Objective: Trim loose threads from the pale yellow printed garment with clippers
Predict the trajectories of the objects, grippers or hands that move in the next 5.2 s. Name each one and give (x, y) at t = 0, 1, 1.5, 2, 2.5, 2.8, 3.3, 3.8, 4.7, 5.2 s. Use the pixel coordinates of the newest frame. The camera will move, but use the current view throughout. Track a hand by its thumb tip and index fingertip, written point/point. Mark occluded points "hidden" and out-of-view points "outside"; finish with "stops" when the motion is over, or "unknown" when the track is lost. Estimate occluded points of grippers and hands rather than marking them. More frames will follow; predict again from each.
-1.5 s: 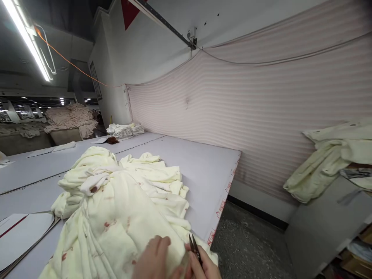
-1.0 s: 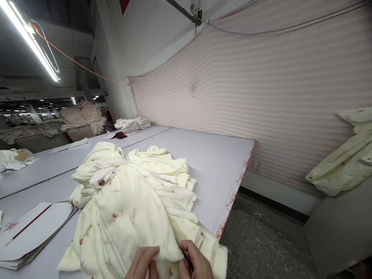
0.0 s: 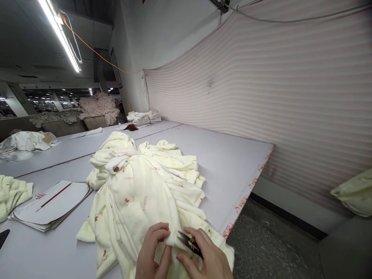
pale yellow printed garment bundle: (145, 203) (147, 204) (151, 204) (148, 199) (148, 198) (149, 197) (154, 195) (156, 198) (152, 198) (150, 198)
black thread clippers: (191, 243) (187, 233) (204, 208) (185, 224) (187, 218) (193, 200) (195, 207) (194, 231) (194, 234) (187, 212)
left hand: (165, 242)/(168, 237) (178, 212)/(187, 210) (176, 243)/(171, 239) (174, 233)/(174, 225) (175, 229)/(175, 220) (177, 220)/(178, 218) (174, 206)/(185, 202) (180, 187)/(187, 186) unknown
right hand: (185, 245)/(182, 233) (185, 237)/(179, 219) (198, 206)/(200, 212) (189, 225)/(183, 226) (189, 219)/(181, 221) (196, 204)/(188, 201) (191, 211)/(186, 207) (192, 234)/(186, 227) (194, 237)/(186, 230) (191, 218)/(184, 215)

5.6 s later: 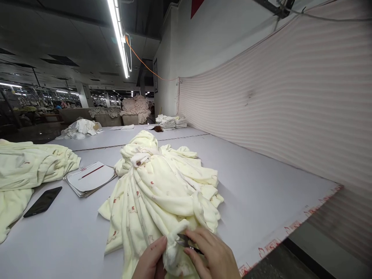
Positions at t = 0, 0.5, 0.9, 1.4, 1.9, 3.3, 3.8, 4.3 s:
pale yellow printed garment bundle: (162, 198) (161, 200) (162, 202) (162, 205) (161, 204) hidden hidden (160, 202)
black thread clippers: (189, 243) (192, 245) (198, 250) (206, 255) (202, 245) hidden (195, 262) (184, 256)
left hand: (170, 236)/(176, 239) (173, 242)/(179, 237) (174, 238)/(176, 236) (177, 224)/(178, 226) (180, 229)/(180, 232) unknown

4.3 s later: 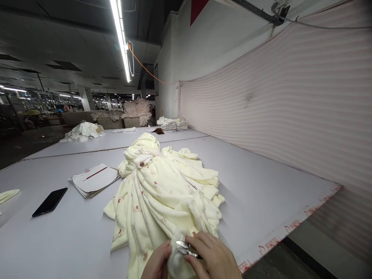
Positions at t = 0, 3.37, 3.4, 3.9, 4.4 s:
pale yellow printed garment bundle: (164, 199) (165, 204) (165, 203) (160, 202) (143, 196)
black thread clippers: (187, 250) (205, 272) (206, 269) (174, 256) (150, 247)
left hand: (175, 254)/(182, 250) (187, 270)/(191, 262) (187, 270)/(191, 262) (181, 235)/(185, 229) (133, 215)/(129, 221)
right hand: (192, 251)/(186, 241) (199, 270)/(193, 262) (198, 267)/(193, 261) (195, 222)/(194, 228) (151, 238)/(147, 241)

